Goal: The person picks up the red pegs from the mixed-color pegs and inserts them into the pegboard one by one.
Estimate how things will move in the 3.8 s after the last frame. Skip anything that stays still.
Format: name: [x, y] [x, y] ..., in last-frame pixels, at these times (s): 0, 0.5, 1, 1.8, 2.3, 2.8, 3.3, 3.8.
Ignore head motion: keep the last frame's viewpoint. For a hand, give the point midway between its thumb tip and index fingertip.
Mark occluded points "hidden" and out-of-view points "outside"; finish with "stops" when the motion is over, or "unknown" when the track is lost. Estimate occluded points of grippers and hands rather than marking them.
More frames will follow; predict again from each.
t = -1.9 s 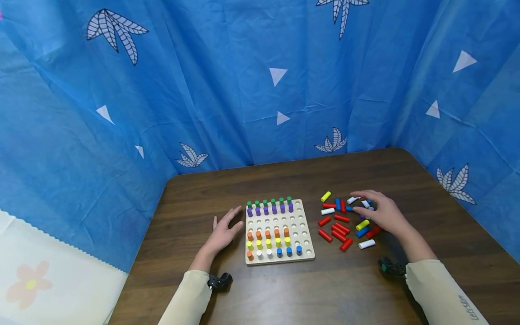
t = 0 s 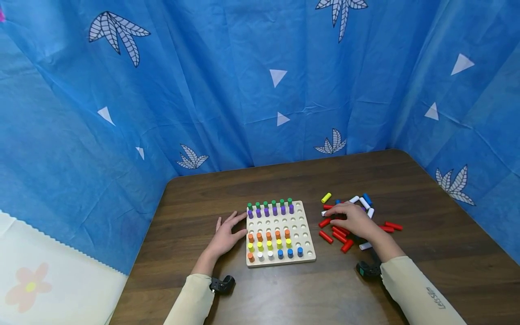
red peg: [325, 223] [325, 222] [325, 223] [325, 218] [320, 211] [310, 207] [293, 204] [278, 205]
right hand: [329, 221] [329, 223] [330, 223] [331, 218] [326, 212] [315, 207] [296, 202] [280, 203]

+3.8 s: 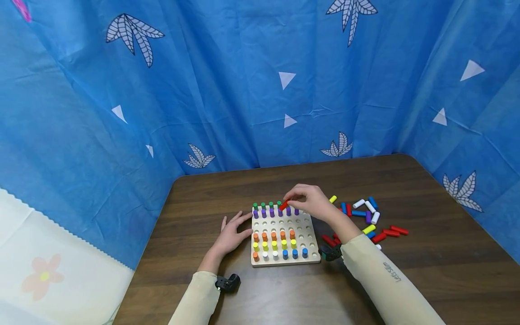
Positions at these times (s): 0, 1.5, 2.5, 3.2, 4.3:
red peg: [284, 205] [258, 218] stops
right hand: [286, 203] [256, 215] [253, 220] [253, 222] [258, 212]

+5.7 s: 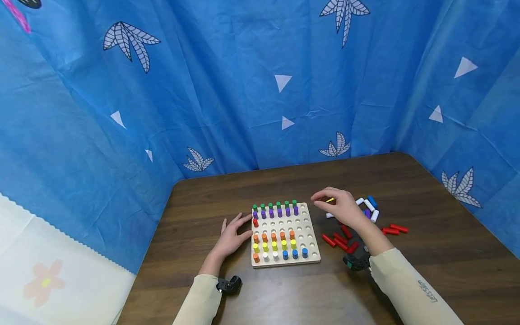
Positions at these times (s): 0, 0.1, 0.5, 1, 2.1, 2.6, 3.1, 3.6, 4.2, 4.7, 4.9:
red peg: [346, 223] [346, 223] [346, 223] [346, 223] [346, 223] [346, 223] [346, 223] [347, 222] [348, 216] [343, 210] [339, 207]
right hand: [313, 203] [316, 203] [331, 207] [347, 213] [353, 222] [352, 223] [352, 225] [352, 225] [354, 217] [351, 210] [346, 208]

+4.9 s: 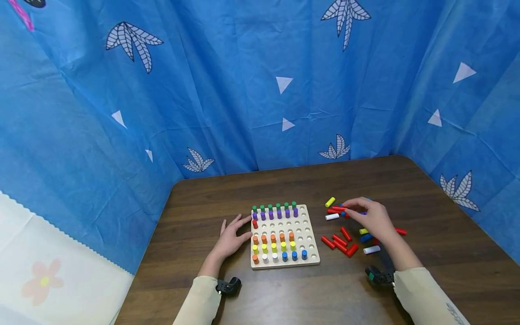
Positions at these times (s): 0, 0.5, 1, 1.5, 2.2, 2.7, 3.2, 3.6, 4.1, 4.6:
red peg: [339, 209] [325, 204] [310, 205] [294, 206] [278, 213] [271, 217] [263, 222] [258, 225] [256, 229] [256, 230]
right hand: [346, 209] [330, 205] [314, 204] [297, 205] [279, 211] [270, 216] [262, 221] [257, 224] [253, 229] [252, 232]

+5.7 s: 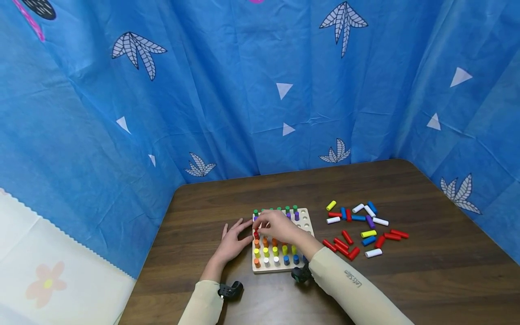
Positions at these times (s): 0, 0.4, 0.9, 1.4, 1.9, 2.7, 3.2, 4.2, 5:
right hand: [254, 232] [262, 226] [273, 223] [290, 217] [309, 211] [338, 206] [343, 210] [341, 214] [340, 216]

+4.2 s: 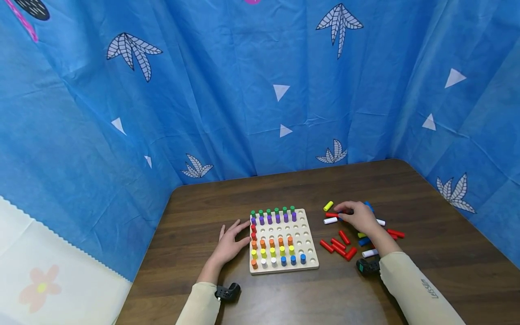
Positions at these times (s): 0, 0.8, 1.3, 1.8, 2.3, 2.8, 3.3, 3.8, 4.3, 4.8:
red peg: [331, 215] [332, 215] [333, 215] [332, 213] [330, 208] [324, 204] [318, 203] [310, 204] [300, 208] [291, 211]
right hand: [338, 214] [337, 216] [338, 216] [337, 213] [335, 209] [331, 206] [324, 204] [315, 205] [305, 207] [294, 210]

